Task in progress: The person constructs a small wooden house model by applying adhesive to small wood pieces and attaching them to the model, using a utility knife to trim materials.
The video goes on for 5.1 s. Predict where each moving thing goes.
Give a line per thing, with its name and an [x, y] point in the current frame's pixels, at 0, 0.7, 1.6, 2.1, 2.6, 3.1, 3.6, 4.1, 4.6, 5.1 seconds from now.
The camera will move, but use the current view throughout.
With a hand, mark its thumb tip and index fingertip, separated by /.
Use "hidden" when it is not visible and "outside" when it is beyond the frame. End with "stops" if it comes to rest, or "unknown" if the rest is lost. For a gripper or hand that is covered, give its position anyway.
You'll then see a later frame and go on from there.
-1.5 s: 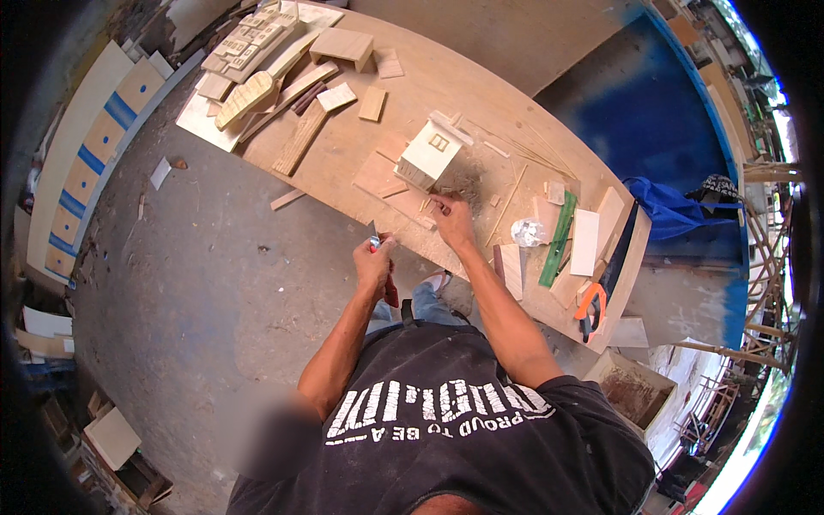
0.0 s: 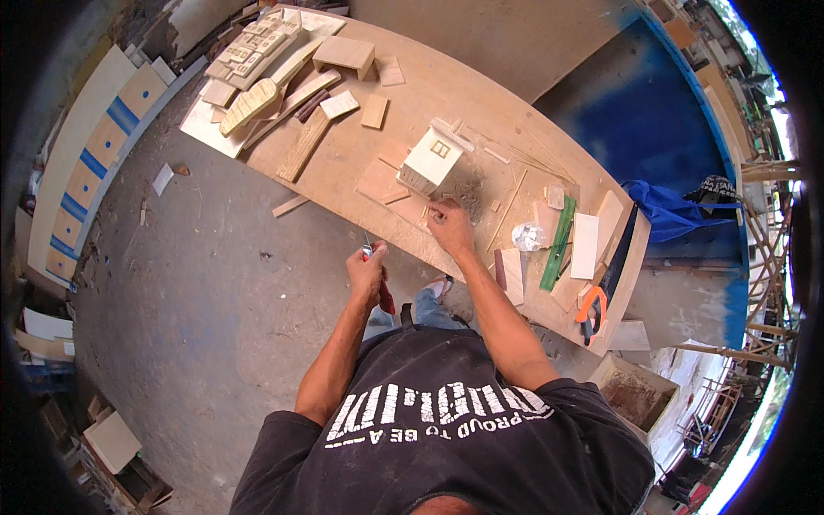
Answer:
red utility knife: [379, 274] [376, 275] [374, 273] [375, 273] [379, 271] [410, 250] [397, 278] [431, 300] [479, 249] [374, 274]
small thin wood strip: hidden hidden hidden [443, 216] [440, 213] [431, 236] [393, 245] [357, 235] [310, 343] [309, 293]
left hand: [384, 246]/[383, 246] [381, 245]/[380, 244] [379, 245]/[378, 244] [380, 244]/[379, 245] [385, 243]/[385, 244] [436, 244]/[434, 242] [397, 247]/[399, 247] [355, 230]/[357, 229] [313, 345]/[313, 345] [313, 293]/[314, 292]
right hand: [432, 218]/[429, 205] [430, 220]/[432, 206] [429, 220]/[429, 206] [435, 219]/[440, 208] [434, 216]/[439, 210] [440, 238]/[441, 234] [392, 297]/[400, 261] [422, 310]/[427, 298] [467, 252]/[476, 256] [360, 277]/[361, 273]

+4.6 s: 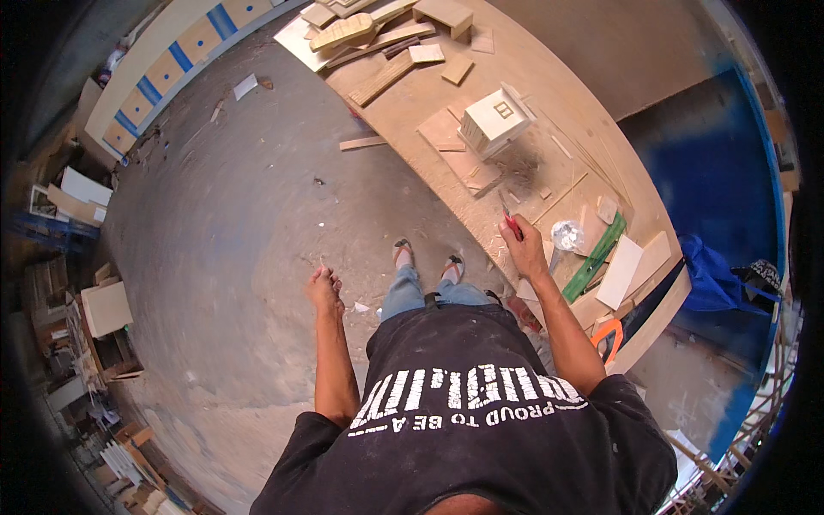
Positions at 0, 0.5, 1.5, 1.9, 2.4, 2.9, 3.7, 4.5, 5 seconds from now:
red utility knife: [514, 227] [405, 214] [378, 221] [379, 220] [414, 269] [521, 261] [536, 156] [533, 167] [526, 157]
small thin wood strip: [322, 263] [340, 216] [356, 238] [371, 231] [403, 216] [469, 187] [501, 141] [505, 131] [509, 130]
left hand: [324, 266]/[324, 266] [343, 216]/[345, 217] [359, 235]/[359, 235] [341, 229]/[341, 228] [383, 237]/[384, 228] [473, 190]/[470, 185] [490, 151]/[491, 138] [499, 151]/[504, 131] [503, 148]/[503, 128]
right hand: [501, 225]/[508, 234] [391, 212]/[394, 209] [377, 223]/[379, 221] [379, 222]/[381, 221] [404, 272]/[407, 270] [509, 253]/[507, 248] [520, 140]/[514, 145] [525, 153]/[524, 152] [518, 155]/[519, 132]

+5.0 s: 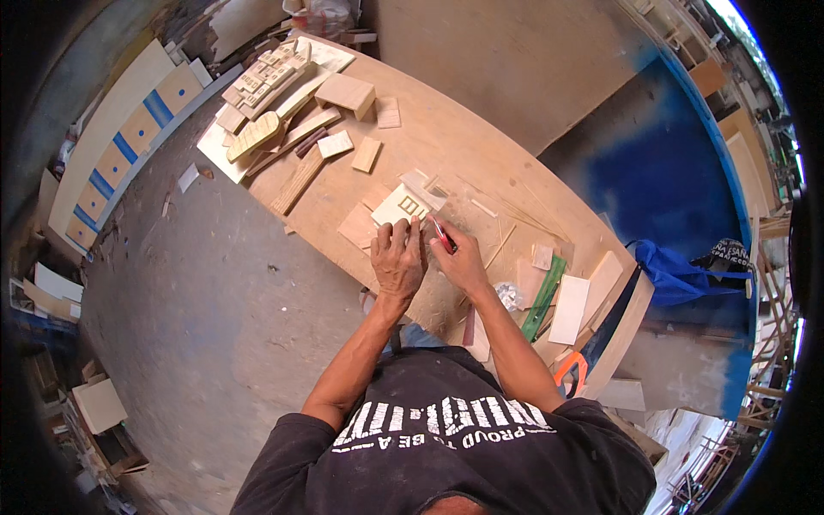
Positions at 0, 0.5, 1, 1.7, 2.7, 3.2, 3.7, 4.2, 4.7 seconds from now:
right hand: [436, 240]/[433, 216] [432, 234]/[426, 206] [456, 244]/[460, 228] [452, 237]/[453, 220] stops

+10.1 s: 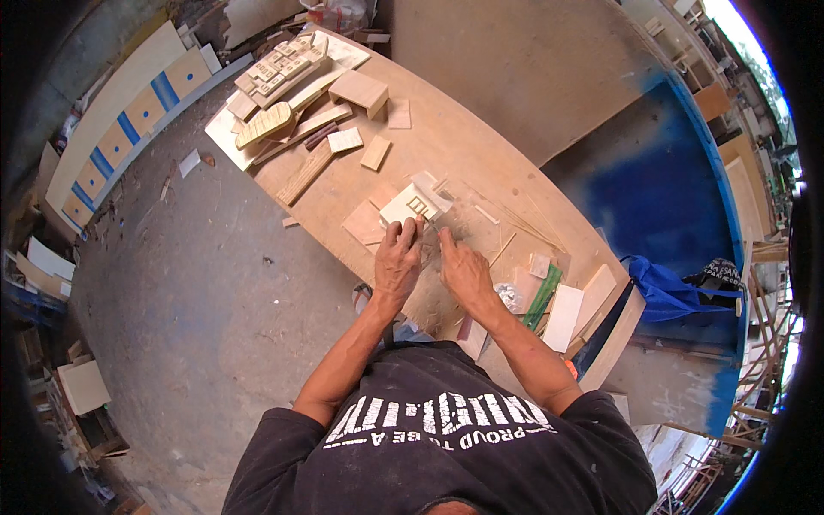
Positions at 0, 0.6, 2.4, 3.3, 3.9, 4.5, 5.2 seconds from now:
red utility knife: [440, 233] [441, 236] [455, 240] [457, 222] [438, 245] [440, 253] [357, 283]
small thin wood strip: [426, 216] [427, 220] [426, 219] [422, 226] [412, 249] [403, 257] [329, 238]
left hand: [413, 249]/[419, 218] [416, 249]/[419, 218] [414, 245]/[421, 217] [413, 243]/[413, 225] [407, 251]/[408, 246] [396, 263]/[401, 257] [328, 238]/[331, 241]
right hand: [451, 255]/[447, 231] [450, 255]/[449, 240] [445, 241]/[453, 234] [435, 218]/[434, 225] [420, 252]/[425, 251] [409, 258]/[409, 265] [343, 286]/[352, 277]

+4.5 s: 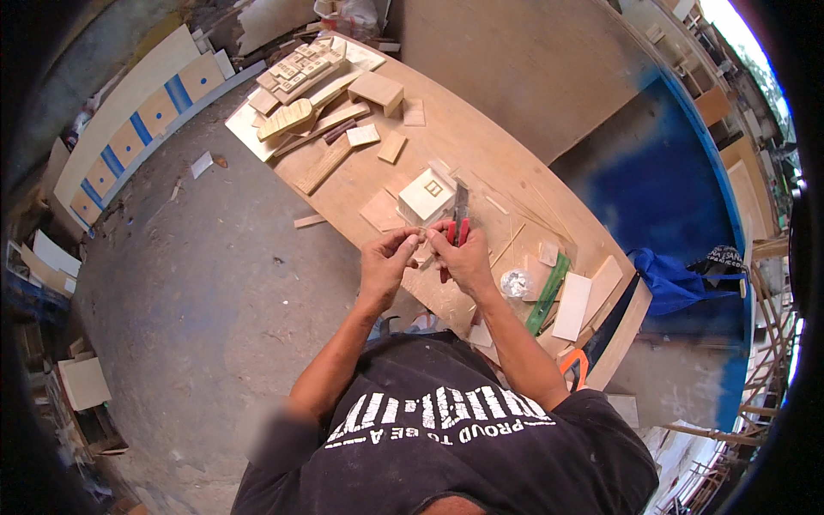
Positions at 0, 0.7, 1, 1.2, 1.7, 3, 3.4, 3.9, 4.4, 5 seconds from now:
red utility knife: [457, 228] [375, 264] [354, 250] [348, 245] [348, 242] [349, 248] [345, 246] stops
small thin wood strip: [422, 233] [347, 224] stops
left hand: [415, 239]/[419, 234] [346, 223]/[349, 227] [342, 217]/[339, 218] stops
right hand: [428, 232]/[428, 241] [361, 267]/[370, 260] [350, 256]/[355, 257] [344, 248]/[351, 252] [342, 254]/[352, 254] [344, 263]/[352, 257] [339, 259]/[347, 257] [338, 255]/[347, 253] stops

